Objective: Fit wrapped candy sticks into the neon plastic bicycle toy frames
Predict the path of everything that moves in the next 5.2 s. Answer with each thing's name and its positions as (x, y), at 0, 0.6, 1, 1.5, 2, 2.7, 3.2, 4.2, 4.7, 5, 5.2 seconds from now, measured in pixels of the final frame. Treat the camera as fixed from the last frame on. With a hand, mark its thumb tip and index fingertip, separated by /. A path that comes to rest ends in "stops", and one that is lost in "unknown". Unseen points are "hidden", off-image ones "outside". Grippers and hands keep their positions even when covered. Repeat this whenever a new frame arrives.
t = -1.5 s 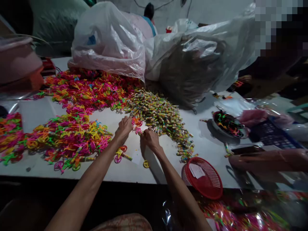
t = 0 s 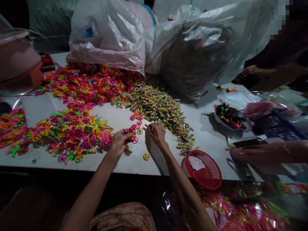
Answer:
red and pink toy bicycle: (131, 130) (134, 134) (132, 134) (123, 142) hidden hidden hidden hidden hidden hidden hidden
pink toy bicycle with red and green wheels: hidden hidden hidden (139, 128) (138, 125) (130, 130) (136, 140) (128, 141) (113, 116) stops
orange toy bicycle with pink wheels: hidden hidden hidden (137, 117) (137, 117) (137, 117) (137, 117) (137, 117) (140, 116) (140, 124) (139, 123)
wrapped candy stick: (147, 126) (141, 134) (137, 136) (119, 137) hidden hidden hidden hidden hidden hidden hidden
wrapped candy stick: hidden hidden hidden hidden hidden (135, 138) (138, 137) (131, 140) (109, 112) stops
left hand: (135, 133)/(131, 131) (136, 139)/(133, 135) (134, 138)/(131, 134) (115, 121)/(115, 115) (140, 130)/(138, 125) (131, 132)/(126, 128) (136, 140)/(136, 133) (130, 142)/(132, 139) (134, 118)/(140, 114) (137, 125)/(138, 124) (140, 124)/(136, 125)
right hand: (148, 127)/(148, 129) (139, 133)/(140, 138) (137, 135)/(136, 139) (152, 126)/(152, 125) (150, 131)/(150, 132) (135, 139)/(135, 139) (138, 134)/(139, 136) (130, 141)/(131, 142) (159, 127)/(157, 126) (160, 129)/(157, 127) (155, 125)/(153, 125)

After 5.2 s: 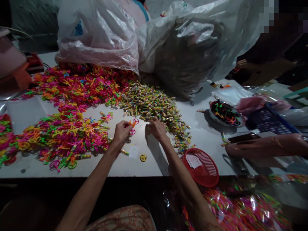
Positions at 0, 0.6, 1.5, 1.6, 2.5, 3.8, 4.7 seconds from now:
orange toy bicycle with pink wheels: (133, 124) (127, 135) (110, 147) hidden hidden hidden hidden
heap of neon toy bicycles with candy: (65, 138) (65, 138) (54, 139) (58, 138) (44, 128) (51, 132) (51, 132)
pink toy bicycle with yellow wheels: hidden hidden hidden hidden hidden (100, 111) (105, 137)
wrapped candy stick: (148, 125) (132, 135) (113, 139) hidden hidden hidden hidden
left hand: (135, 125)/(131, 126) (129, 136)/(125, 134) (103, 142)/(98, 133) (100, 141)/(91, 131) (88, 98)/(83, 90) (105, 109)/(104, 106) (105, 138)/(102, 134)
right hand: (151, 125)/(148, 125) (132, 135)/(131, 138) (116, 149)/(121, 132) (111, 152)/(116, 132) (98, 123)/(97, 116) (140, 128)/(138, 124) (120, 137)/(119, 136)

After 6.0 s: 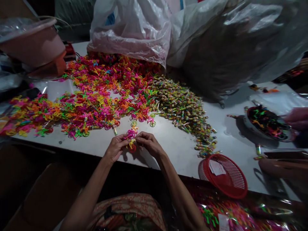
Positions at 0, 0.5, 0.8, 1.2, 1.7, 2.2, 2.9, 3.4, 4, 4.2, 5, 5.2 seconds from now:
pink toy bicycle with yellow wheels: (131, 137) (114, 133) hidden hidden hidden hidden hidden hidden hidden hidden hidden hidden
orange and magenta toy bicycle: hidden hidden hidden (131, 129) (130, 134) (135, 135) (131, 138) hidden hidden hidden hidden hidden
pink toy bicycle with lime wheels: hidden hidden hidden hidden hidden hidden hidden (152, 122) (147, 127) (141, 131) (143, 140) (141, 140)
wrapped candy stick: (136, 138) (122, 133) hidden hidden hidden hidden hidden hidden hidden hidden hidden hidden
wrapped candy stick: hidden hidden hidden hidden (166, 122) (139, 134) (134, 136) hidden hidden hidden hidden hidden
wrapped candy stick: hidden hidden hidden hidden hidden hidden hidden hidden (156, 127) (154, 131) (148, 134) (146, 135)
left hand: (132, 140)/(132, 136) (120, 130)/(119, 127) (133, 128)/(132, 126) (132, 128)/(133, 125) (134, 133)/(130, 132) (137, 134)/(134, 133) (134, 138)/(131, 136) (138, 118)/(142, 116) (144, 129)/(145, 121) (145, 130)/(143, 129) (143, 138)/(139, 136) (142, 138)/(140, 135)
right hand: (136, 138)/(137, 140) (138, 136)/(137, 132) (175, 125)/(172, 122) (171, 122)/(168, 121) (162, 122)/(160, 121) (140, 133)/(139, 133) (132, 136)/(132, 136) (169, 121)/(166, 121) (159, 128)/(158, 130) (153, 131)/(151, 131) (149, 131)/(153, 128) (148, 133)/(153, 132)

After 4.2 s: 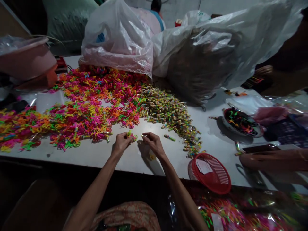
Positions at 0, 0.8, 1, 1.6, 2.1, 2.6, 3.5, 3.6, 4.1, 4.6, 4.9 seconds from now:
pink toy bicycle with lime wheels: (131, 137) (132, 145) (131, 145) (128, 145) hidden hidden hidden hidden hidden hidden hidden
orange toy bicycle with pink and red wheels: hidden hidden hidden hidden hidden (131, 130) (134, 149) (135, 148) (130, 143) (122, 138) (124, 143)
wrapped candy stick: (144, 136) (138, 139) (136, 140) (132, 144) hidden hidden hidden hidden hidden hidden hidden
green wrapped candy stick: (169, 137) (169, 137) (169, 137) (169, 137) (167, 135) (149, 135) (134, 137) (135, 136) (129, 136) (126, 138) (126, 143)
left hand: (135, 136)/(133, 134) (133, 143)/(130, 142) (132, 143)/(130, 141) (131, 143)/(128, 142) (111, 123)/(113, 119) (126, 131)/(133, 130) (129, 137)/(131, 136) (134, 143)/(132, 134) (131, 141)/(129, 133) (128, 137)/(127, 138) (127, 144)/(127, 145)
right hand: (143, 136)/(141, 136) (138, 136)/(142, 133) (137, 137)/(143, 136) (134, 141)/(136, 144) (168, 138)/(167, 136) (150, 136)/(149, 138) (134, 138)/(132, 137) (136, 136)/(134, 136) (131, 138)/(130, 136) (131, 136)/(131, 135) (129, 140)/(131, 143)

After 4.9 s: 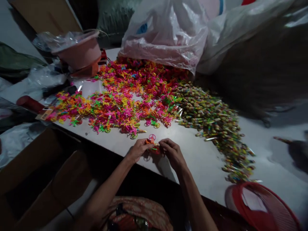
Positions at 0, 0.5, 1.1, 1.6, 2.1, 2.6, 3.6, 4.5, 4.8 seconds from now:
orange toy bicycle with pink and red wheels: (153, 143) (154, 147) (155, 147) (151, 150) hidden hidden hidden hidden hidden
tangled green and pink toy bicycles: hidden hidden hidden hidden hidden (154, 122) (162, 134) (159, 139) (160, 139)
left hand: (156, 145)/(155, 146) (157, 149)/(156, 149) (157, 149)/(156, 148) (155, 151)/(154, 151) (138, 126)/(135, 121) (154, 128)/(156, 129) (160, 134)/(157, 126) (164, 140)/(159, 137) (164, 142)/(160, 137)
right hand: (159, 142)/(160, 145) (160, 144)/(160, 147) (163, 141)/(163, 146) (155, 145)/(157, 150) (163, 138)/(162, 133) (202, 137)/(196, 136) (166, 138)/(165, 137) (169, 143)/(168, 143) (170, 144)/(169, 144)

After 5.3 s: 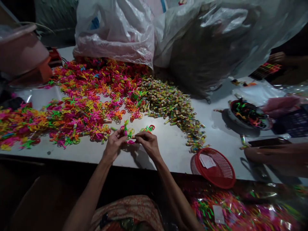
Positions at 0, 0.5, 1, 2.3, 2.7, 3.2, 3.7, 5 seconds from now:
left hand: (129, 134)/(126, 129) (124, 133)/(124, 130) (121, 133)/(119, 131) (123, 135)/(121, 134) (123, 133)/(121, 134) (124, 136)/(123, 133) (121, 134)/(119, 133) (128, 140)/(127, 130)
right hand: (135, 136)/(135, 137) (135, 135)/(135, 134) (132, 132)/(133, 134) (131, 134)/(132, 134) (130, 132)/(131, 133) (129, 133)/(130, 132) (127, 134)/(127, 131) (128, 134)/(130, 140)

